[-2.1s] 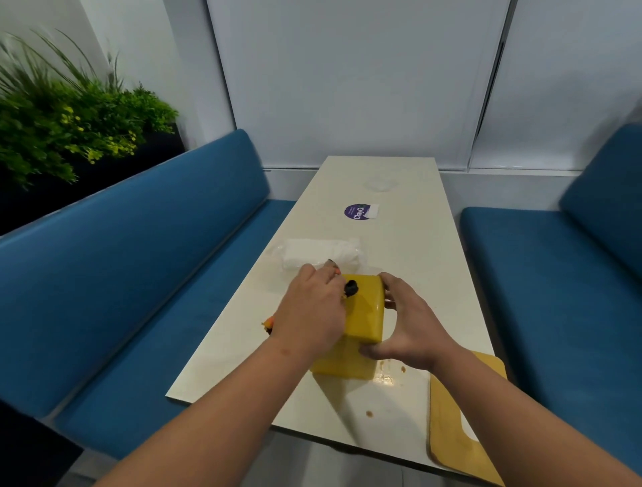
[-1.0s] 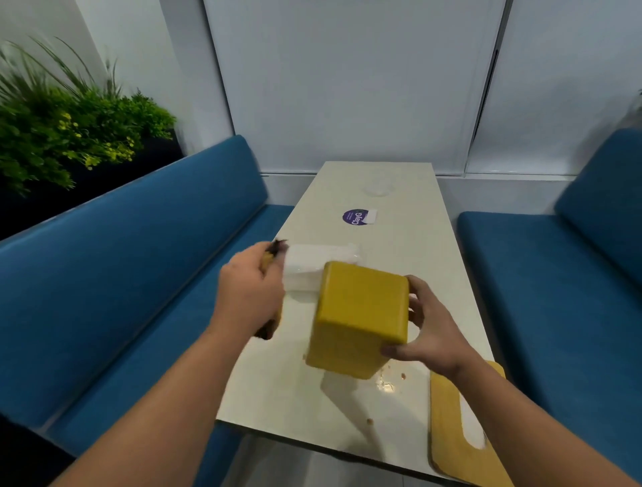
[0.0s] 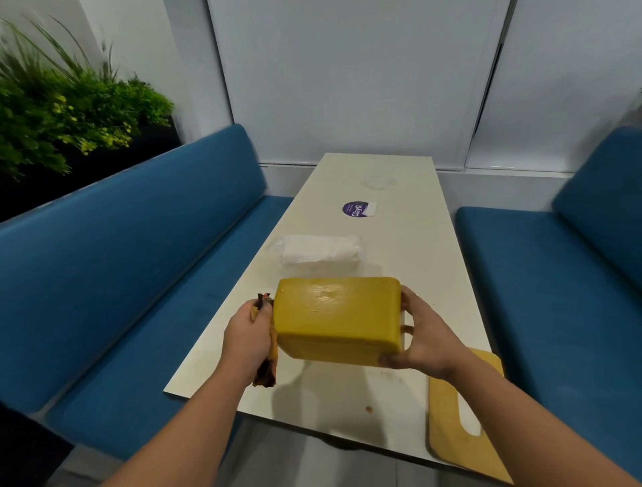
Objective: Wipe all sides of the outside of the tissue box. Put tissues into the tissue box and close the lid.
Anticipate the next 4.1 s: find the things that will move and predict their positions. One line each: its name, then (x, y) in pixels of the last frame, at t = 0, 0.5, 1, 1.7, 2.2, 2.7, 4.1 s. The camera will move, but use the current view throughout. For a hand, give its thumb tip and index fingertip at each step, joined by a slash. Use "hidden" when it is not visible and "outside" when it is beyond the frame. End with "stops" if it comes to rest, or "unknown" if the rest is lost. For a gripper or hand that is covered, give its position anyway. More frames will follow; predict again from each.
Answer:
yellow tissue box: (339, 319) (348, 328) (334, 316) (339, 339) (359, 362) stops
orange patterned cloth: (267, 351) (331, 300) (409, 332) (251, 347) (275, 372) (251, 355) (416, 307)
left hand: (266, 299)/(276, 307) (320, 305)/(325, 295) (388, 334)/(407, 318) (275, 308)/(267, 318) (281, 337)/(277, 353) (262, 292)/(264, 315) (397, 287)/(399, 283)
right hand: (376, 363)/(389, 285) (382, 371)/(398, 292) (386, 365)/(401, 294) (391, 383)/(396, 307) (405, 354)/(397, 343) (420, 325)/(428, 305) (451, 299)/(455, 301)

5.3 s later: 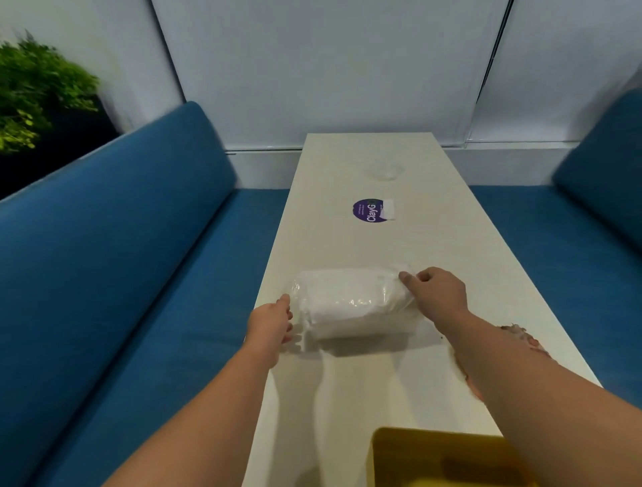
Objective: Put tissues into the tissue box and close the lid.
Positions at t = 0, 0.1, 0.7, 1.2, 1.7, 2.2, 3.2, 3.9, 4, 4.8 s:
clear plastic wrapper: (353, 301) (353, 301) (359, 300) (362, 308) (355, 304) (364, 301) (358, 307) (363, 306) (361, 306) (369, 314)
stack of white tissues: (353, 292) (353, 292) (356, 292) (347, 302) (339, 299) (356, 294) (335, 308) (276, 321) (265, 325) (297, 220)
left hand: (286, 301)/(291, 315) (286, 307)/(294, 306) (317, 279)/(305, 294) (327, 283)/(302, 291) (312, 289)/(315, 297) (325, 291)/(324, 303) (295, 313)/(299, 312) (246, 317)/(250, 316) (233, 320)/(237, 319) (249, 208)/(254, 205)
right hand: (405, 271)/(413, 285) (409, 271)/(413, 283) (423, 275)/(419, 284) (328, 267)/(343, 262) (337, 268)/(334, 275) (420, 262)/(433, 271) (421, 272)/(420, 282) (424, 272)/(423, 280) (425, 273)/(423, 279) (401, 252)/(388, 269)

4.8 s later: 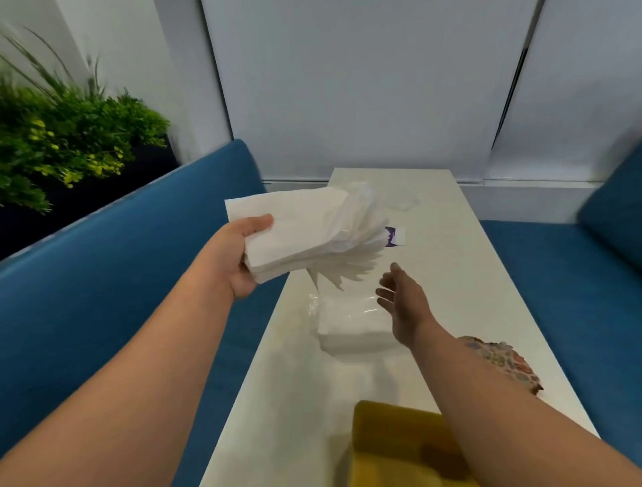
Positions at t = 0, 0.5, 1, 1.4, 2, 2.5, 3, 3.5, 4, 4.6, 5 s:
stack of white tissues: (306, 231) (412, 343) (432, 392) (435, 416) (445, 435) (429, 452) (423, 461) (419, 468) (416, 466) (425, 472) (425, 472)
left hand: (275, 221)/(278, 220) (393, 334)/(382, 331) (415, 395)/(393, 385) (398, 392)/(344, 351) (391, 397)/(377, 387) (397, 457)/(387, 418) (393, 470)/(384, 418) (381, 450)/(391, 436) outside/(386, 454) (407, 440)/(404, 420) (320, 357)/(316, 362)
right hand: (391, 264)/(381, 278) (538, 305)/(465, 324) (526, 440)/(520, 347) (529, 466)/(525, 399) outside/(523, 427) outside/(487, 424) outside/(463, 438) outside/(449, 448) outside/(441, 456) (431, 422)/(431, 397) (420, 320)/(431, 315)

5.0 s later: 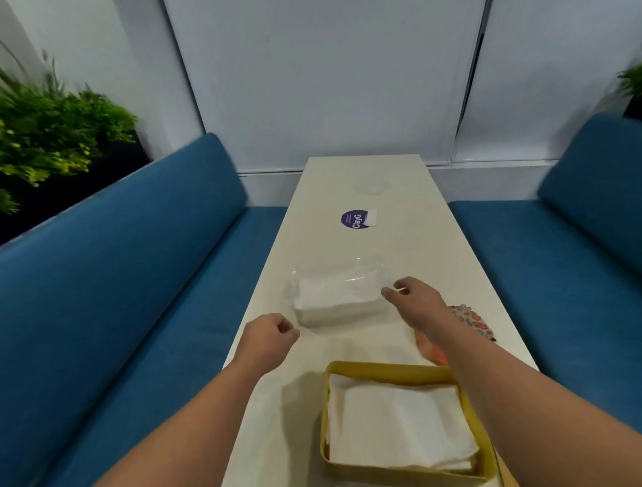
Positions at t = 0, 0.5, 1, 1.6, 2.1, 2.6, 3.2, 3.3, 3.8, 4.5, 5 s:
clear plastic wrapper: (338, 293) (335, 295) (339, 289) (327, 292) (332, 291) (336, 288) (333, 284) (333, 284) (330, 282) (327, 288) (330, 288)
stack of white tissues: (338, 300) (336, 301) (341, 298) (323, 304) (332, 301) (339, 300) (341, 298) (342, 298) (334, 295) (329, 302) (331, 301)
left hand: (294, 327)/(291, 332) (294, 297)/(289, 317) (320, 297)/(306, 310) (293, 305)/(281, 310) (314, 295)/(295, 304) (309, 303)/(317, 306) (343, 299)/(353, 291) (343, 299)/(354, 291) (311, 306)/(311, 302) (285, 293)/(285, 295) (316, 290)/(302, 310)
right hand: (384, 286)/(395, 283) (371, 268)/(390, 272) (386, 269)/(383, 287) stops

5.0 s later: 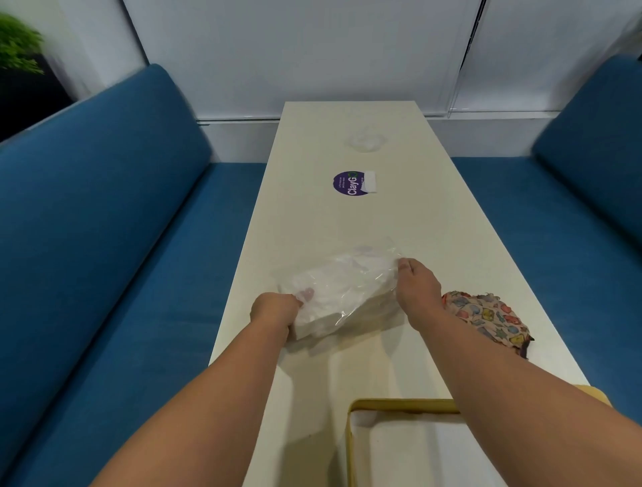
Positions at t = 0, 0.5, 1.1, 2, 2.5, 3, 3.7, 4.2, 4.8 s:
clear plastic wrapper: (341, 291) (337, 290) (335, 297) (371, 317) stops
stack of white tissues: (334, 296) (303, 306) (218, 336) (456, 279) (488, 397) (493, 426) (475, 424) (460, 441) (450, 459)
left hand: (317, 287)/(297, 306) (273, 307)/(266, 305) (179, 339)/(179, 337) (381, 257)/(388, 257) (432, 361)/(409, 366) (438, 419)/(402, 391) (386, 380)/(373, 374) (372, 395)/(354, 397) (387, 415)/(351, 423)
right hand: (408, 259)/(398, 273) (409, 259)/(398, 270) (409, 254)/(403, 259) (470, 294)/(407, 305) (560, 372)/(547, 365) (564, 395)/(556, 368) (548, 399)/(526, 370) (530, 405)/(509, 397) (496, 421)/(493, 369)

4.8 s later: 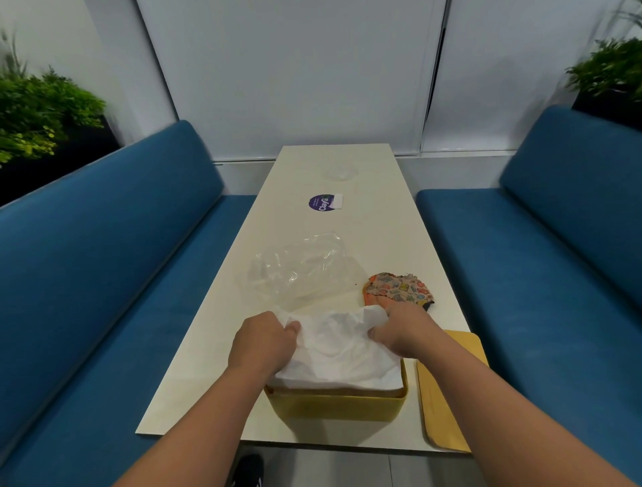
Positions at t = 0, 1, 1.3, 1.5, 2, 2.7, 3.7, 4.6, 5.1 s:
slotted wooden lid: (449, 394) (449, 394) (449, 394) (449, 394) (449, 394) (449, 394) (449, 394) (449, 394) (472, 391)
left hand: (293, 315)/(275, 326) (327, 356)/(334, 343) (326, 375)/(325, 350) (318, 372)/(312, 361) (325, 360)/(328, 350) (317, 335)/(319, 336) (307, 334)/(310, 333) (329, 338)/(330, 319) (341, 392)/(336, 315)
right hand: (367, 326)/(377, 302) (352, 353)/(339, 317) (361, 319)/(362, 299) (366, 316)/(366, 314) (338, 344)/(329, 330) (351, 337)/(348, 337) (358, 336)/(359, 333) (424, 341)/(444, 342) (414, 372)/(442, 367)

